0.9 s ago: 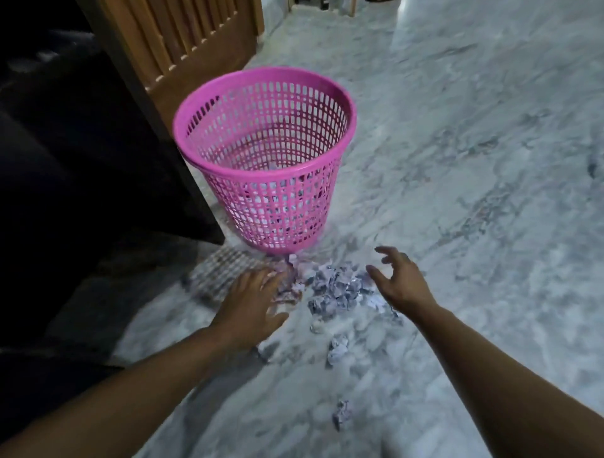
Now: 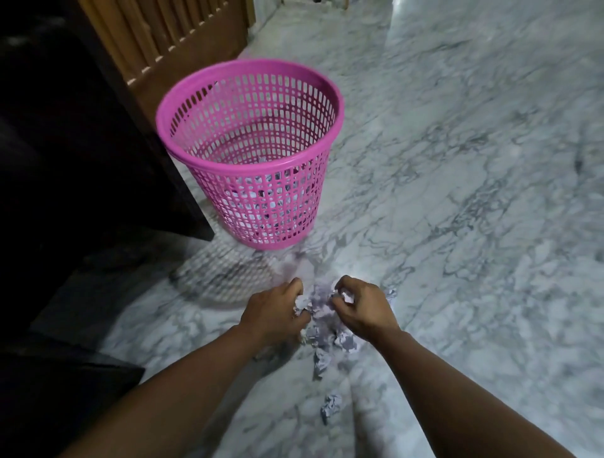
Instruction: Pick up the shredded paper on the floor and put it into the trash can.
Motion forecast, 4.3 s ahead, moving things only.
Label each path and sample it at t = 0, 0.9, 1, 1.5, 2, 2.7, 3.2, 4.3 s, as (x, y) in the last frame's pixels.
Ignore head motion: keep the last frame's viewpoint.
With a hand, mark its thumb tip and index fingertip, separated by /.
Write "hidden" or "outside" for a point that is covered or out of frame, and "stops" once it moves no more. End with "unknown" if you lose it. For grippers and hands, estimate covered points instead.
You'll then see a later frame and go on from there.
handful of crumpled white paper: (302, 303) (266, 166) (243, 94) hidden hidden hidden hidden hidden
handful of crumpled white paper: (343, 295) (332, 159) (323, 87) hidden hidden hidden hidden hidden
handful of crumpled white paper: hidden (277, 324) (277, 324) (277, 324) (277, 324) (288, 344) hidden hidden
handful of crumpled white paper: hidden (370, 314) (370, 314) (370, 314) (370, 314) (330, 356) (347, 314) hidden
left hand: (308, 311)/(296, 298) (274, 150)/(275, 141) (244, 64)/(244, 56) (260, 84)/(239, 19) (281, 359)/(254, 302) (293, 357)/(297, 357) (299, 330)/(292, 338) (285, 221)/(284, 181)
right hand: (334, 296)/(339, 297) (332, 121)/(339, 159) (326, 45)/(332, 90) (329, 73)/(328, 41) (372, 306)/(388, 287) (329, 354)/(327, 346) (343, 308)/(339, 314) (349, 192)/(350, 184)

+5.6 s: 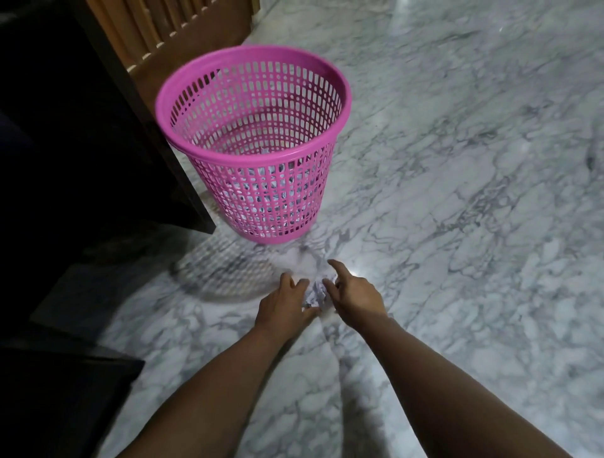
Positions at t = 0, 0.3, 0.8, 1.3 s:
crumpled white paper scraps: (318, 296) (338, 285) (377, 265) outside
small crumpled white paper scraps: (307, 304) (302, 298) (291, 293) hidden
left hand: (317, 307)/(305, 284) (298, 303)/(299, 297) (297, 292)/(287, 293) outside/(225, 8)
right hand: (325, 278)/(328, 262) (326, 292)/(334, 293) (369, 269)/(365, 272) outside

